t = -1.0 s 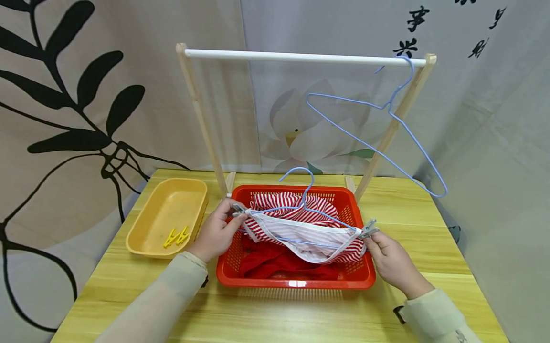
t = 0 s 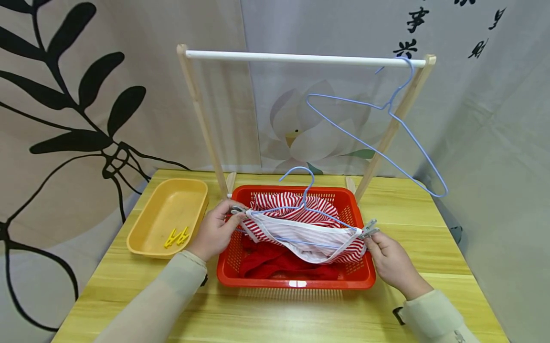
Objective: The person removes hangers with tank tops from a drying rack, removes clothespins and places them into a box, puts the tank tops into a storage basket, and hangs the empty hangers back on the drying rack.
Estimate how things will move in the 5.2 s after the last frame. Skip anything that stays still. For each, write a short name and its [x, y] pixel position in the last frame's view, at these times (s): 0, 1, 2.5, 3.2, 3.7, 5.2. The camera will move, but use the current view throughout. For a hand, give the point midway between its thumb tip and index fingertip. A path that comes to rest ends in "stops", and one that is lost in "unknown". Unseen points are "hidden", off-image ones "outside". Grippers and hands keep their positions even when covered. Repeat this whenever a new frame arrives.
gray clothespin: [237, 210] [225, 202] [177, 209] [168, 214] [169, 219] hidden
left hand: [241, 212] [226, 205] [178, 214] [168, 210] [166, 214] [161, 227]

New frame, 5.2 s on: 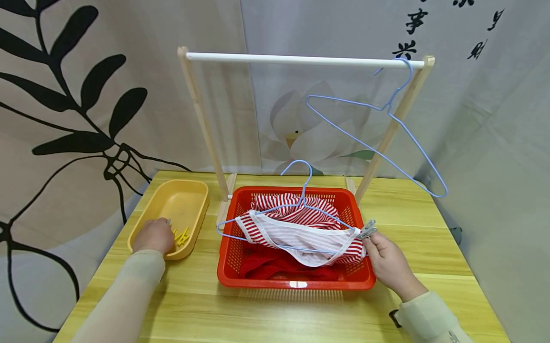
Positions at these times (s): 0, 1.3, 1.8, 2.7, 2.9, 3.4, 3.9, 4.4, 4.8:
red and white striped tank top: [303, 239] [303, 239] [304, 239] [304, 238] [303, 238] [303, 237] [305, 238] [313, 241] [324, 244]
left hand: [161, 228] [166, 226] [165, 219] [194, 199] [204, 197] [235, 204] [268, 212] [305, 221] [329, 224]

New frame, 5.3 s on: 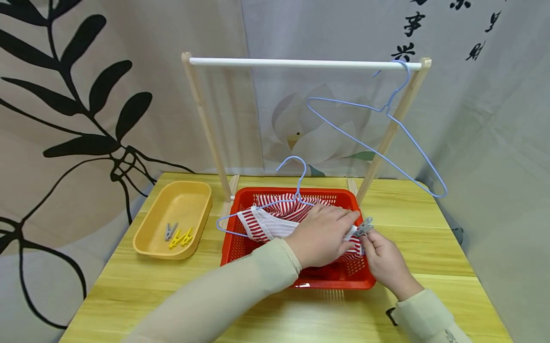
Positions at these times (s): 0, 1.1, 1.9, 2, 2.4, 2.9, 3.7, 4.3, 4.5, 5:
gray clothespin: [364, 228] [367, 234] [366, 237] [366, 237] [366, 235] [365, 239] [364, 240] hidden hidden hidden
blue wire hanger: [297, 198] [294, 206] [291, 210] stops
left hand: [350, 227] [360, 235] [358, 237] stops

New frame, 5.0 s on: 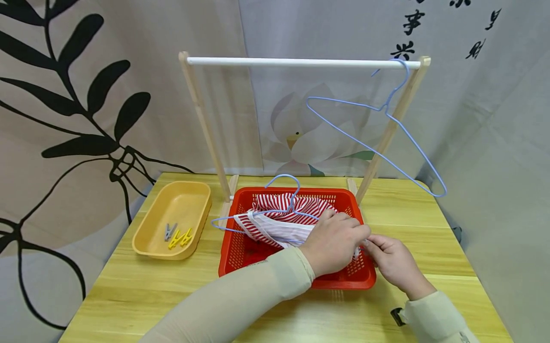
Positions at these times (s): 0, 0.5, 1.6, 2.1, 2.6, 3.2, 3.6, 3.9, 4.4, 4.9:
gray clothespin: hidden hidden [320, 234] [287, 225] [258, 214] [227, 203] [210, 204] [198, 209] [185, 216] [179, 222]
red and white striped tank top: [282, 231] [280, 230] [329, 247] [308, 241] [303, 239] stops
left hand: [354, 238] [355, 239] [318, 236] [286, 231] [260, 216] [226, 205] [210, 206] [197, 209] [184, 215] [177, 219]

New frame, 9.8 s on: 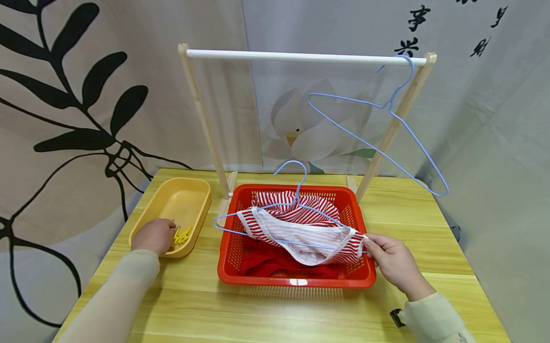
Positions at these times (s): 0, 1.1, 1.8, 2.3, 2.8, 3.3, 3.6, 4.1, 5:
left hand: [171, 227] [184, 209] [203, 201] [223, 203] [236, 208] [245, 213] stops

